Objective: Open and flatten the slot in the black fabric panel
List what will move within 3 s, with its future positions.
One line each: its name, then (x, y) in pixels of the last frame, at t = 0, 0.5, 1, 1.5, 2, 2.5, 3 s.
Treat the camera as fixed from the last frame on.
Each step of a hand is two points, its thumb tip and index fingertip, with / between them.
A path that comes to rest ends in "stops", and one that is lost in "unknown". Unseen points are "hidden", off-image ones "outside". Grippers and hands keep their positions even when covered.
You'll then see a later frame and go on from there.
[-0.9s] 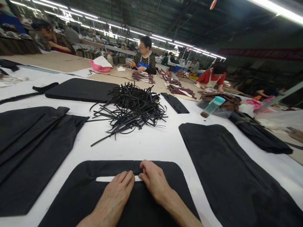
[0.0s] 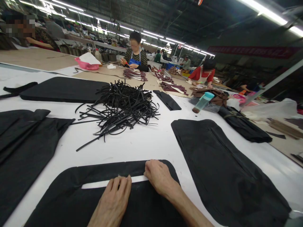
left hand: (120, 192)/(130, 177) (127, 186)/(143, 174) (137, 187)/(144, 176) (141, 181)/(154, 173) (127, 185)/(139, 175) (132, 185)/(143, 175) (98, 206)/(109, 185)
right hand: (149, 171)/(148, 175) (152, 175)/(152, 172) (158, 174)/(158, 174) (160, 174)/(158, 173) (163, 174)/(160, 172) (154, 175)/(154, 176) (161, 172)/(160, 174)

